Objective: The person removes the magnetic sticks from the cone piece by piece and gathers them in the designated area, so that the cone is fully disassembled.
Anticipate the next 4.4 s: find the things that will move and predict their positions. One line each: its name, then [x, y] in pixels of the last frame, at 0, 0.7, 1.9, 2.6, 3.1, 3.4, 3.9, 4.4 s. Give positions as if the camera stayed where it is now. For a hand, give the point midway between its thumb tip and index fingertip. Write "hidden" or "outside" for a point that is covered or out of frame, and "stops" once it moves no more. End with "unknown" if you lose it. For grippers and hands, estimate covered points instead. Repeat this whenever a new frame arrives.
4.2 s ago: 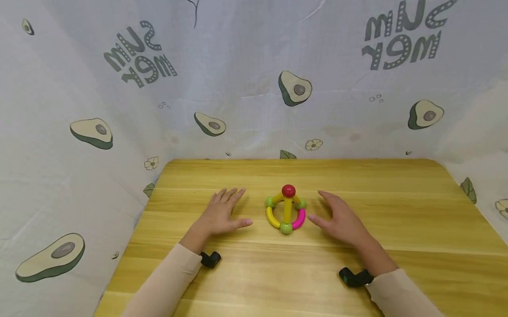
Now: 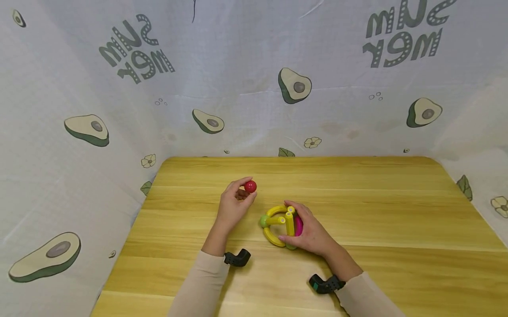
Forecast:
red magnetic ball: [250, 187] [242, 190] [237, 194] stops
straight yellow magnetic stick: [275, 220] [275, 220] [276, 221] [277, 218] [278, 216] [282, 218] [273, 211] [263, 206]
left hand: [264, 187] [251, 188] [248, 194] [255, 188] [283, 215] [295, 223] [287, 217] [276, 208]

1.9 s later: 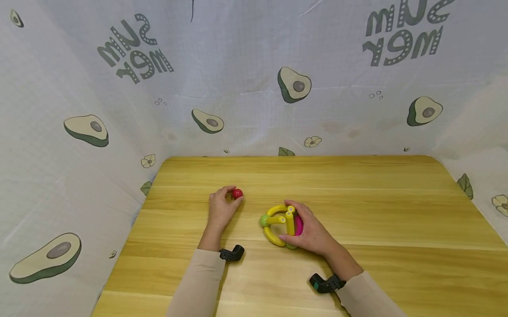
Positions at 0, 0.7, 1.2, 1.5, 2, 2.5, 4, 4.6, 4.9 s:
straight yellow magnetic stick: [290, 225] [291, 223] [293, 222] [294, 221] [295, 222] [298, 219] [303, 213] [305, 216] [298, 224]
straight yellow magnetic stick: [291, 210] [293, 209] [294, 207] [297, 206] [297, 206] [299, 204] [301, 197] [294, 204] [283, 214]
straight yellow magnetic stick: [276, 220] [277, 218] [278, 216] [282, 218] [273, 211] [263, 205] [263, 222] [266, 251] [266, 271]
yellow and pink magnetic ring with green balls: [283, 227] [285, 225] [286, 224] [288, 223] [288, 223] [290, 221] [293, 217] [292, 224] [285, 234]
left hand: [248, 193] [255, 188] [283, 215] [295, 222] [287, 216] [276, 207] [273, 221] [284, 215] [297, 217]

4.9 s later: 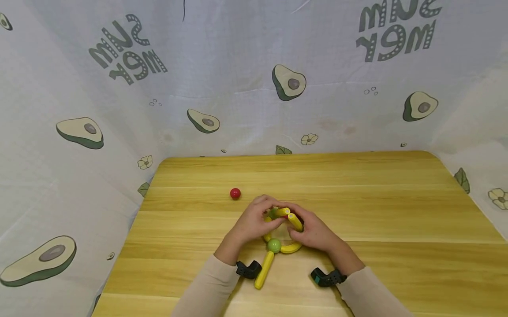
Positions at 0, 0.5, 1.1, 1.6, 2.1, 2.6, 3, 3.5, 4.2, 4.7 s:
straight yellow magnetic stick: [295, 222] [294, 218] [299, 210] [303, 205] [302, 205] [291, 205] [285, 210] [280, 209] [278, 211] [246, 202]
straight yellow magnetic stick: [281, 212] [271, 206] [259, 201] [258, 210] [261, 219] [258, 217] hidden hidden hidden [252, 224]
straight yellow magnetic stick: [264, 269] [271, 272] [292, 269] [312, 264] [314, 265] [305, 269] [303, 271] [302, 271] [302, 271] [309, 268]
yellow and pink magnetic ring with green balls: [283, 232] [283, 231] [287, 225] [293, 223] [292, 224] [288, 225] [287, 228] [285, 228] [285, 229] [289, 226]
left hand: [294, 215] [283, 210] [273, 205] [270, 213] [273, 222] [276, 219] [286, 209] [281, 208] [281, 212] [247, 202]
right hand: [293, 218] [296, 221] [305, 215] [311, 210] [309, 211] [305, 211] [302, 215] [303, 216] [303, 216] [308, 214]

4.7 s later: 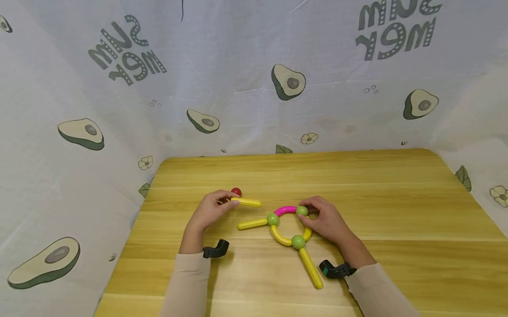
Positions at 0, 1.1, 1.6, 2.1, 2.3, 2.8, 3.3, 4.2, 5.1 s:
straight yellow magnetic stick: [253, 224] [253, 224] [253, 223] [258, 219] [262, 217] [272, 214] [275, 214] [280, 215] [239, 211]
straight yellow magnetic stick: [310, 268] [311, 268] [311, 267] [313, 265] [318, 263] [329, 261] [326, 261] [334, 257] [337, 256]
yellow and pink magnetic ring with green balls: [290, 225] [290, 226] [290, 225] [295, 223] [300, 221] [310, 219] [311, 220] [314, 222] [318, 219]
left hand: [248, 202] [238, 205] [236, 203] [258, 212] [267, 223] [272, 218] [278, 217] [282, 221] [240, 213]
right hand: [309, 213] [308, 213] [309, 213] [314, 211] [319, 209] [328, 205] [309, 213] [307, 212] [314, 207]

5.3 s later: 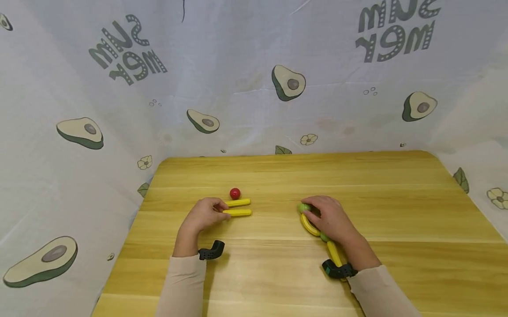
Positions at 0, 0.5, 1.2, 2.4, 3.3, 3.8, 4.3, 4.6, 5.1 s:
straight yellow magnetic stick: [335, 257] [335, 257] [335, 257] [336, 261] [283, 241] [278, 224] [278, 221] [278, 216] [279, 215]
left hand: [237, 216] [233, 215] [231, 210] [232, 201] [273, 218] [285, 232] [286, 224] [282, 219] [280, 217]
right hand: [313, 208] [312, 208] [313, 208] [317, 207] [327, 208] [326, 207] [304, 214] stops

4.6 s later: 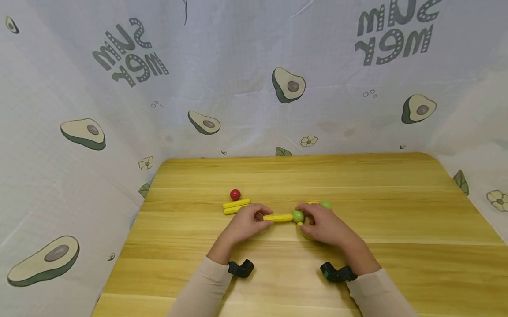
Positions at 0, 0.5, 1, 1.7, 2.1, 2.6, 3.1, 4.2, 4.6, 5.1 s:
straight yellow magnetic stick: [278, 217] [279, 216] [279, 216] [247, 216] [238, 215] [238, 215] [238, 215] [234, 216] stops
yellow and pink magnetic ring with green balls: [314, 219] [315, 219] [318, 218] [318, 218] [317, 218] [317, 218] [316, 218] [302, 230] [297, 236] [292, 241]
left hand: [282, 220] [280, 218] [277, 216] [246, 219] [233, 219] [232, 219] [231, 216] [276, 221] [287, 225] [288, 233]

